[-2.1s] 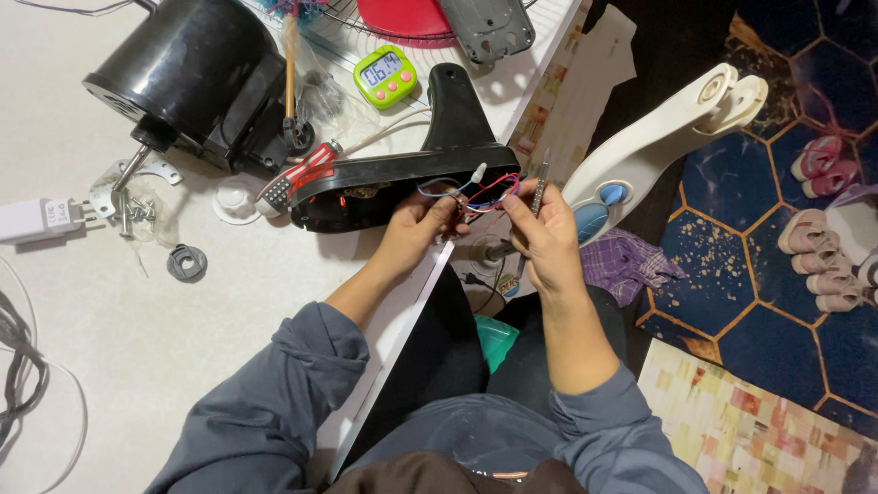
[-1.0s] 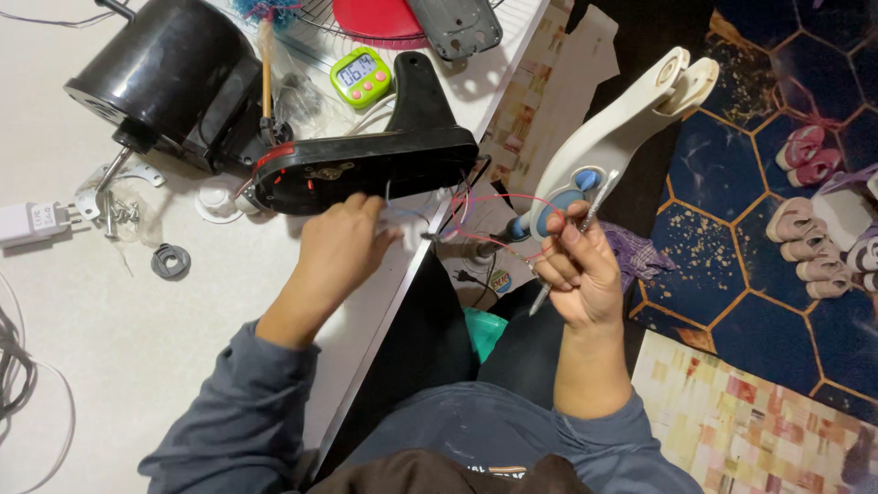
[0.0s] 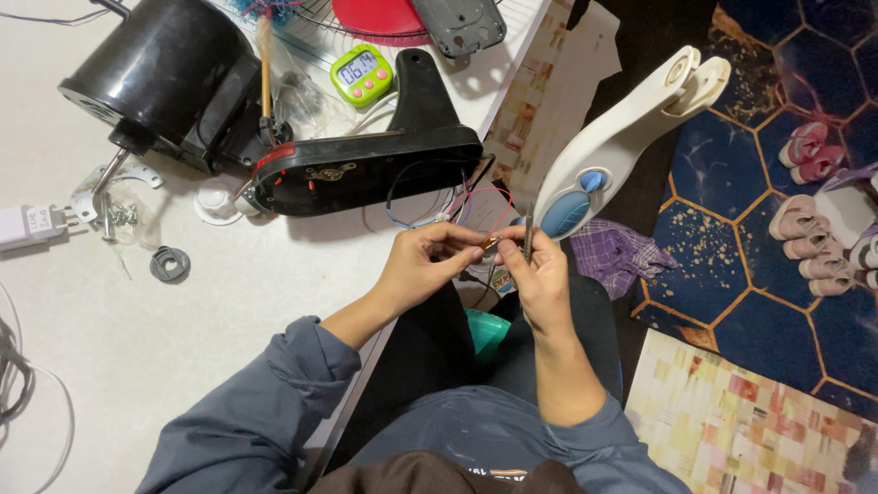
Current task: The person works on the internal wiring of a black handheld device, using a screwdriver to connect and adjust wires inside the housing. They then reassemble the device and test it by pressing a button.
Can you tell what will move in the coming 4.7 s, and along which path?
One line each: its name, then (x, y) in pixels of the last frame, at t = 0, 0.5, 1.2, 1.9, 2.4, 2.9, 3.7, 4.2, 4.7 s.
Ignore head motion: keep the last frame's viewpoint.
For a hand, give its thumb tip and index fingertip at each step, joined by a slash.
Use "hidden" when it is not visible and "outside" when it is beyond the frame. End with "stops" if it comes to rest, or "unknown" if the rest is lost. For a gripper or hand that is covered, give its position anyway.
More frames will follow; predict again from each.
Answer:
black plastic fan housing with red panel: (375, 161) (375, 161) (375, 161) (375, 161) (375, 161) (375, 161) (375, 161) (392, 177) (402, 186)
metal drill bit: (528, 239) (532, 236) (537, 247) (519, 246) (518, 245) (513, 253) (546, 200) (515, 192) (545, 172)
bundle of colored wires with rotary switch: (473, 224) (474, 225) (476, 225) (470, 224) (472, 227) (473, 229) (451, 233) (460, 230) (460, 230)
black power cord: (480, 173) (480, 173) (480, 173) (480, 173) (480, 173) (480, 173) (480, 173) (490, 221) (511, 213)
left hand: (476, 253)/(480, 240) (479, 258)/(486, 244) (477, 255)/(483, 242) (468, 240)/(478, 228) (473, 247)/(472, 238) (483, 262)/(478, 247) (475, 279)/(475, 266) (406, 171)/(415, 139) (398, 160)/(397, 143)
right hand: (502, 244)/(498, 236) (518, 240)/(504, 242) (502, 253)/(507, 235) (491, 254)/(493, 240) (490, 253)/(495, 247) (492, 256)/(494, 251) (510, 202)/(518, 179) (496, 198)/(500, 192) (515, 176)/(520, 176)

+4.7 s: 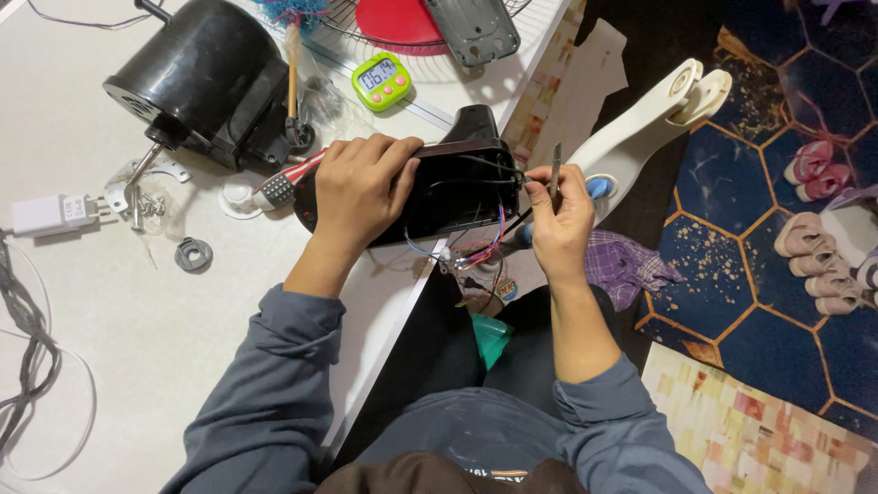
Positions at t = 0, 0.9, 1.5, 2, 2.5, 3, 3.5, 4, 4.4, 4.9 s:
black plastic fan housing with red panel: (418, 185) (426, 178) (429, 176) (429, 175) (426, 168) (419, 156) (421, 158) stops
metal drill bit: (556, 176) (557, 134) (566, 142) (558, 147) (567, 162) (631, 237) (822, 264) (806, 250) (657, 218) (565, 132)
black power cord: (523, 209) (530, 188) (534, 195) (537, 190) (548, 174) (616, 174) (721, 212) (724, 214) (542, 145) (546, 149)
left hand: (416, 161)/(415, 145) (426, 255)/(417, 126) (421, 229)/(427, 126) (424, 228)/(423, 123) (421, 226)/(416, 118) (418, 213)/(400, 104) (422, 218)/(401, 110) (422, 215)/(406, 113) (424, 224)/(416, 120) (422, 223)/(414, 122)
right hand: (526, 179)/(532, 180) (530, 144)/(532, 138) (539, 152)/(542, 146) (540, 156)/(540, 142) (550, 174)/(547, 161) (616, 230)/(607, 228) (762, 283)/(766, 202) (759, 245)/(776, 237) (636, 219)/(633, 207) (516, 149)/(532, 122)

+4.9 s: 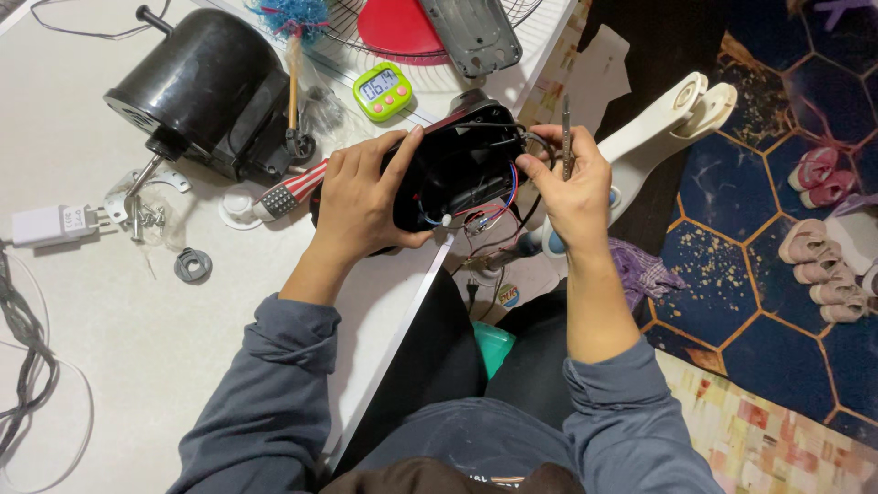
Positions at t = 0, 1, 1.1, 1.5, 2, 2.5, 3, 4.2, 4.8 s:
black plastic fan housing with red panel: (425, 172) (423, 162) (422, 160) (422, 161) (464, 217) (491, 250) (560, 239) (615, 232) (580, 242)
metal drill bit: (567, 140) (681, 242) (725, 281) (645, 265) (517, 225) (565, 235) (620, 246) (669, 302) (646, 271)
bundle of colored wires with rotary switch: (479, 220) (479, 220) (479, 220) (479, 220) hidden hidden hidden hidden (464, 249)
black power cord: (547, 158) (609, 217) (666, 225) (584, 228) (491, 301) stops
left hand: (424, 230)/(417, 130) (427, 213)/(407, 117) (424, 215)/(407, 118) (418, 220)/(440, 141) (453, 287)/(469, 224) (412, 208)/(400, 182) (358, 156)/(364, 150) (471, 246)/(445, 178) (447, 238)/(469, 222)
right hand: (518, 157)/(534, 130) (642, 235)/(643, 233) (704, 266)/(703, 253) (628, 268)/(634, 266) (501, 222)/(488, 215) (501, 245)/(502, 226) (580, 259)/(610, 212) (614, 280)/(663, 245) (590, 263)/(626, 241)

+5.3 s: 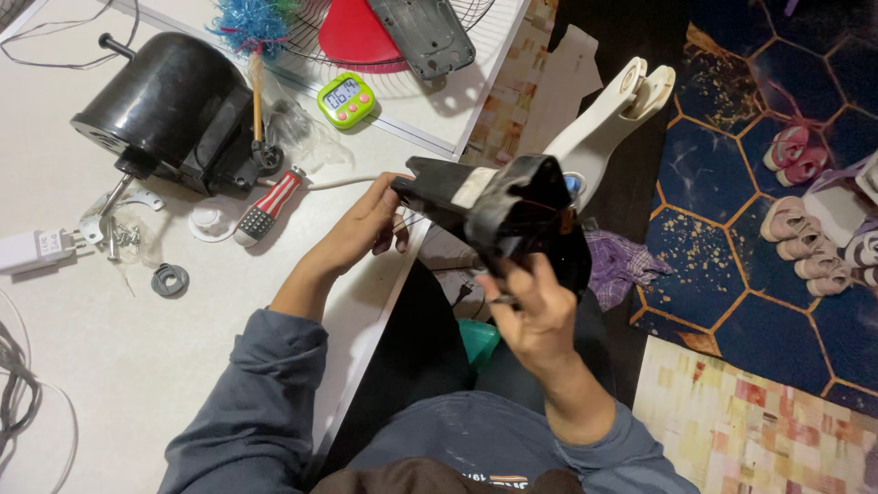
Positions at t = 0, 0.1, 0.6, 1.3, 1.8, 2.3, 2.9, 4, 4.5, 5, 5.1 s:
black plastic fan housing with red panel: (510, 220) (500, 233) (463, 236) (448, 250) (447, 243) (457, 276) (487, 311) (453, 269) (420, 261) stops
metal drill bit: (501, 299) (470, 314) (540, 306) (526, 325) (446, 297) (522, 238) (567, 270) (511, 226) (538, 202) (401, 135) (383, 141)
bundle of colored wires with rotary switch: (403, 222) (401, 221) (377, 218) (372, 208) (371, 211) (378, 208) (387, 205) (382, 248) hidden hidden hidden
black power cord: (451, 281) (451, 281) (451, 281) (503, 268) (447, 250) (454, 281) (460, 309) stops
left hand: (397, 187)/(420, 182) (384, 181)/(405, 188) (351, 161)/(384, 164) (351, 159)/(383, 165) (349, 163)/(380, 164) (371, 174)/(394, 190) (387, 196)/(395, 210) (344, 166)/(371, 186) (316, 163)/(343, 173) stops
right hand: (481, 279)/(497, 260) (456, 281)/(463, 261) (502, 270)/(536, 231) (507, 277)/(527, 272) (452, 264)/(452, 249) (487, 243)/(492, 211) (519, 270)/(517, 251) (480, 228)/(477, 202) (528, 192)/(504, 180) (404, 142)/(404, 123) (399, 136)/(392, 112)

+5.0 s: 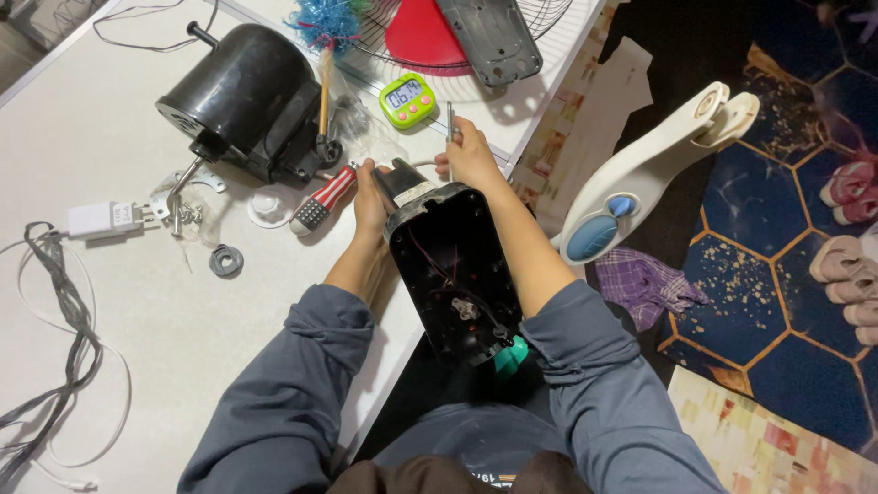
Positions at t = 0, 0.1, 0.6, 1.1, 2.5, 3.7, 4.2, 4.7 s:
black plastic fan housing with red panel: (450, 265) (450, 264) (460, 241) (464, 236) (514, 246) (601, 275) (566, 250) (575, 249)
metal drill bit: (450, 137) (434, 142) (423, 162) stops
bundle of colored wires with rotary switch: hidden hidden (407, 244) (408, 241) (392, 186) (411, 240) stops
black power cord: (487, 316) (487, 316) hidden hidden hidden (495, 215) (489, 222) (498, 252)
left hand: (367, 161)/(391, 174) (364, 158)/(389, 171) (362, 157)/(388, 173) (358, 161)/(384, 174) (357, 134)/(366, 150) (491, 235)/(500, 214) (485, 229)/(491, 219) (495, 262)/(507, 256)
right hand: (449, 144)/(450, 124) (445, 138)/(441, 114) (465, 259)/(457, 242) (463, 253)/(452, 241) (508, 281)/(516, 274) (637, 267)/(641, 249) (566, 278)/(573, 263) (572, 292)/(596, 256)

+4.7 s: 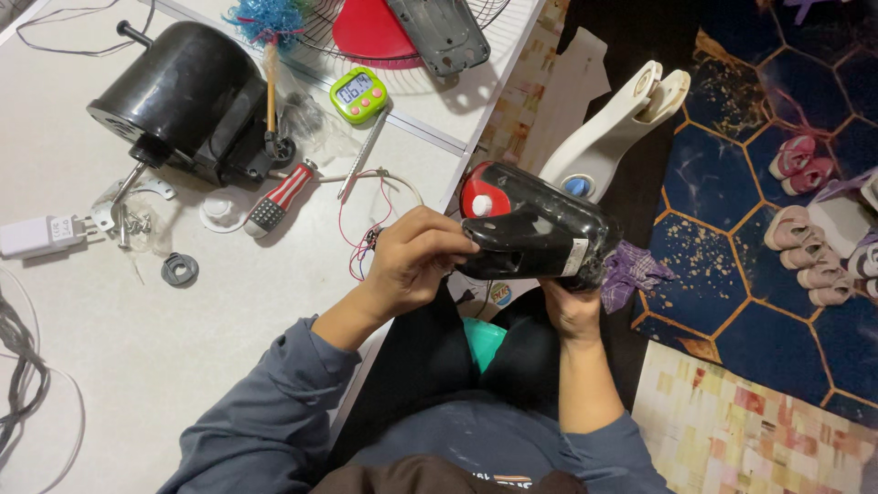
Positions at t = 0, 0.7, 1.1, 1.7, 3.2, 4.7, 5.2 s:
black plastic fan housing with red panel: (542, 236) (569, 233) (611, 258) (760, 263) (686, 262) (598, 268) (610, 254)
bundle of colored wires with rotary switch: (370, 239) (370, 239) (245, 202) (193, 238) stops
black power cord: (469, 244) (430, 201) (342, 188) (395, 223) hidden (423, 216) (427, 293)
left hand: (459, 253)/(470, 246) (381, 185)/(391, 179) (17, 164)/(43, 149) (101, 160)/(82, 162) unknown
right hand: (542, 279)/(563, 242) (570, 277)/(595, 240) (642, 279)/(658, 239) (774, 294)/(836, 266) (673, 288)/(710, 272) (599, 303)/(620, 269) (619, 313)/(651, 256)

